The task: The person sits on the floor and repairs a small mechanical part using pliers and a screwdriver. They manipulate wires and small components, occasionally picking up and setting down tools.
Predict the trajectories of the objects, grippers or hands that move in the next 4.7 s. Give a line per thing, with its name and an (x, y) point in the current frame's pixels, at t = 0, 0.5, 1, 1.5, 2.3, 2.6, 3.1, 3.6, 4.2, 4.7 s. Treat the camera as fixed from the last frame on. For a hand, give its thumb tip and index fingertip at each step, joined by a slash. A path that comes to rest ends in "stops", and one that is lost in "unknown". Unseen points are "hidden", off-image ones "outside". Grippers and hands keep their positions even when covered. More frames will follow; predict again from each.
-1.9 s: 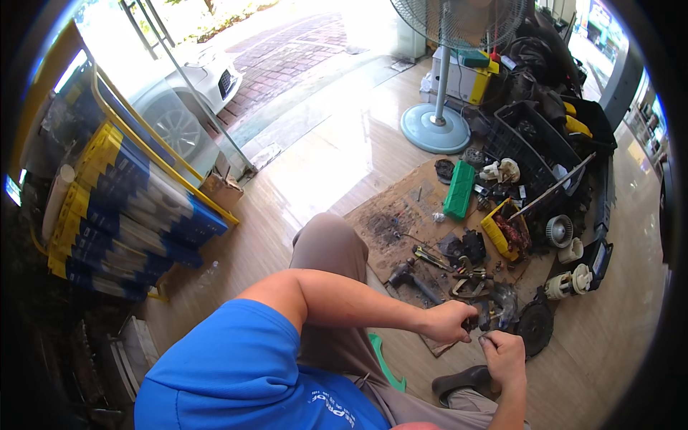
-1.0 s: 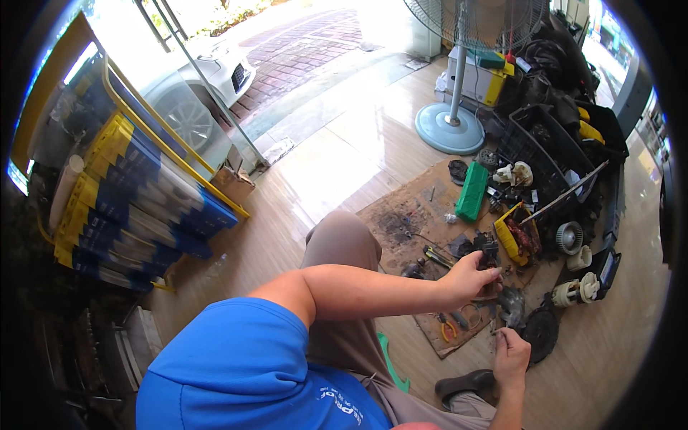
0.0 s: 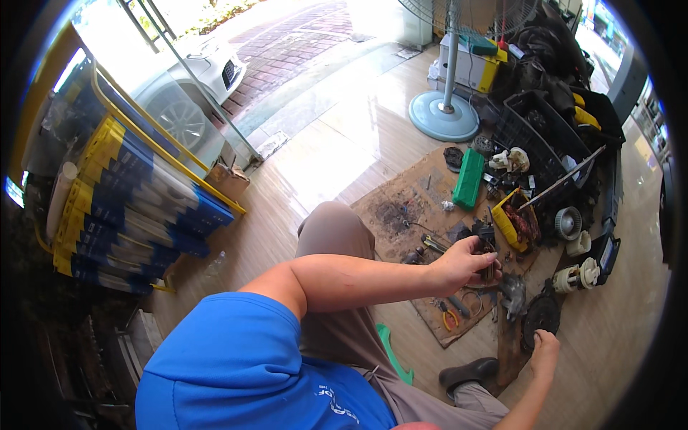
small motor armature with copper windings: (486, 256) (483, 268) (491, 285) (491, 296) (482, 294) (476, 263) (478, 231) (484, 237) (478, 229) (491, 277)
left hand: (494, 253)/(494, 250) (492, 275)/(493, 267) (490, 298)/(497, 289) (486, 306)/(498, 302) (477, 316)/(476, 300) (489, 276)/(484, 269) (483, 230)/(485, 232) (484, 232)/(490, 240) (478, 226)/(486, 233) (492, 289)/(499, 279)
right hand: (538, 336)/(539, 332) (524, 358)/(534, 343) (486, 314)/(495, 294) (486, 318)/(490, 299) (501, 323)/(504, 320) (498, 324)/(501, 319) (505, 316)/(507, 311) (517, 315)/(517, 308) (536, 322)/(536, 318) (486, 306)/(494, 285)

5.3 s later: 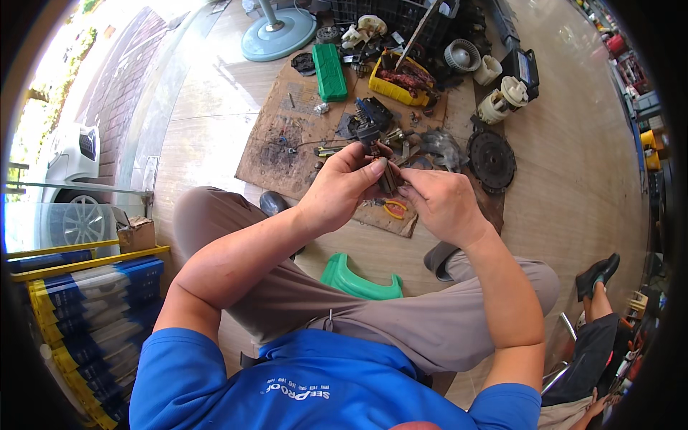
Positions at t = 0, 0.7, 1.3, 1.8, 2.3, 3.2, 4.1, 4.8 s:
small motor armature with copper windings: (380, 161) (389, 169) (369, 165) (323, 115) (313, 97) (302, 93) (360, 141) (376, 163)
left hand: (380, 161)/(390, 154) (391, 182)/(399, 180) (380, 190)/(362, 179) (345, 125)/(339, 118) (332, 101)/(327, 94) (298, 87)/(308, 88) (372, 153)/(374, 140) (379, 169)/(387, 156)
right hand: (405, 191)/(404, 179) (439, 181)/(438, 177) (453, 180)/(452, 181) (447, 182)/(445, 180) (431, 197)/(428, 187) (451, 176)/(448, 166) (418, 179)/(416, 153) (398, 194)/(399, 180)

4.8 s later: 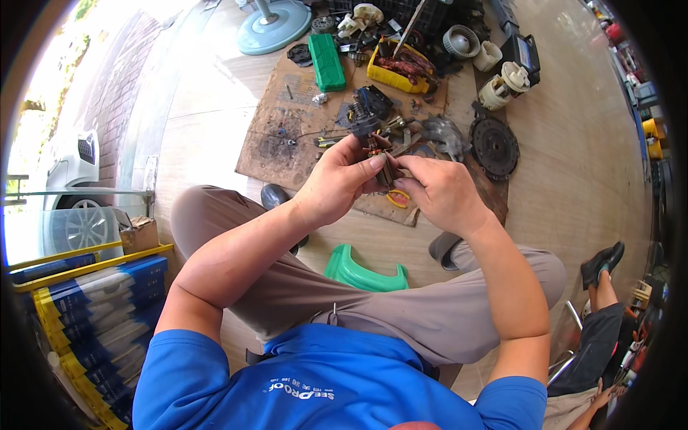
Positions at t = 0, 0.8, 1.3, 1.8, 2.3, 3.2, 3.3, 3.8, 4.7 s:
small motor armature with copper windings: (376, 150) (387, 161) (376, 145) (382, 162) (368, 154) (390, 177) (390, 174) (349, 140) (322, 112)
left hand: (379, 157)/(387, 144) (391, 172)/(400, 162) (378, 157)/(395, 149) (382, 175)/(397, 164) (376, 168)/(384, 159) (392, 199)/(393, 184) (393, 199)/(389, 183) (373, 150)/(360, 141) (329, 108)/(336, 109)
right hand: (400, 182)/(401, 168) (422, 201)/(427, 200) (429, 181)/(428, 174) (439, 171)/(449, 172) (455, 153)/(461, 148) (402, 189)/(405, 182) (404, 188)/(409, 182) (403, 188)/(407, 185) (438, 157)/(436, 152)

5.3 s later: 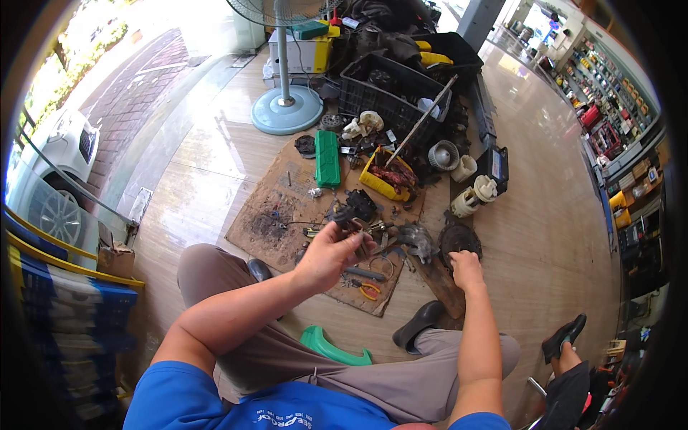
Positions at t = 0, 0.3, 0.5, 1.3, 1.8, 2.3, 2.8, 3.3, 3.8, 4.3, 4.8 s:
small motor armature with copper windings: (351, 229) (361, 241) (369, 249) (377, 266) (366, 259) (331, 212) (322, 194) (321, 202) (341, 218) (370, 247) (372, 248)
left hand: (358, 235)/(361, 227) (369, 252)/(373, 241) (374, 258)/(382, 245) (380, 275)/(391, 267) (374, 278)/(366, 264) (344, 212)/(341, 210) (326, 190)/(330, 193) (326, 200)/(332, 198) (350, 224)/(352, 218) (376, 256)/(382, 243) (376, 253)/(383, 245)
right hand: (452, 262)/(450, 255) (405, 263)/(404, 240) (379, 273)/(374, 246) (405, 275)/(405, 270) (403, 276)/(405, 273) (398, 278)/(397, 273) (425, 263)/(424, 258) (470, 270)/(470, 271) (467, 267)/(471, 251) (384, 276)/(380, 254) (393, 283)/(387, 272)

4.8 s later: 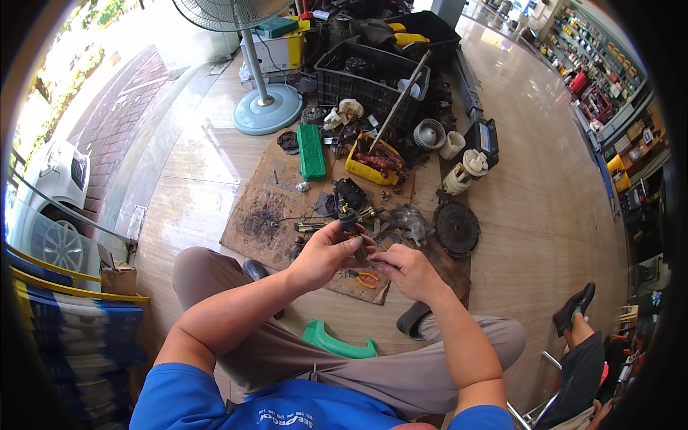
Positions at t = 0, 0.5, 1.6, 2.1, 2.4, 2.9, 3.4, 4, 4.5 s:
small motor armature with copper windings: (354, 234) (358, 238) (359, 244) (351, 242) (363, 259) (366, 262) (366, 262) (324, 220) (335, 209)
left hand: (358, 240)/(365, 230) (363, 243)/(371, 235) (359, 251)/(368, 244) (355, 245)/(359, 240) (371, 267)/(374, 261) (371, 272)/(376, 262) (374, 276)/(373, 271) (340, 222)/(338, 221) (346, 206)/(345, 205)
right hand: (381, 268)/(374, 258) (397, 273)/(393, 268) (416, 244)/(410, 242) (465, 250)/(463, 249) (438, 252)/(436, 239) (378, 273)/(372, 266) (392, 265)/(391, 265) (391, 270)/(392, 267) (400, 251)/(396, 247)

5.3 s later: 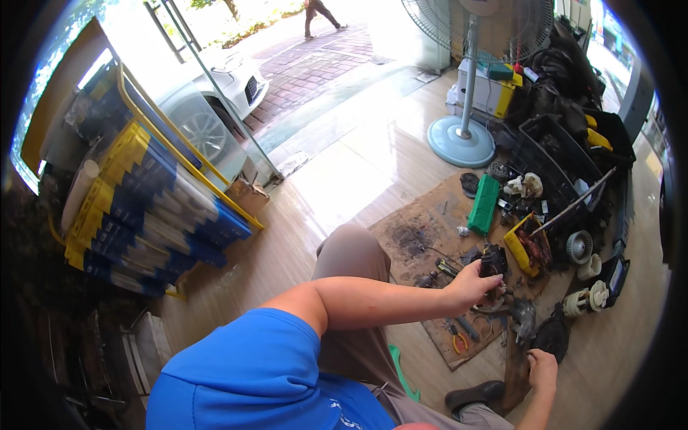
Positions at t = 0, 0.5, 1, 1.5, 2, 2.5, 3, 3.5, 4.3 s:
small motor armature with copper windings: (491, 275) (497, 295) (499, 307) (503, 306) (501, 307) (497, 315) (492, 284) (495, 259) (501, 288)
left hand: (501, 275)/(499, 272) (506, 303)/(505, 297) (501, 320)/(510, 307) (503, 318)/(512, 306) (502, 316)/(510, 306) (492, 332)/(498, 322) (493, 303)/(489, 287) (504, 258)/(501, 254) (507, 303)/(507, 291)
right hand: (531, 358)/(532, 354) (522, 355)/(530, 337) (498, 334)/(499, 314) (499, 336)/(491, 329) (501, 336)/(499, 336) (519, 332)/(519, 332) (523, 334)/(524, 334) (530, 334)/(529, 333) (504, 341)/(514, 312)

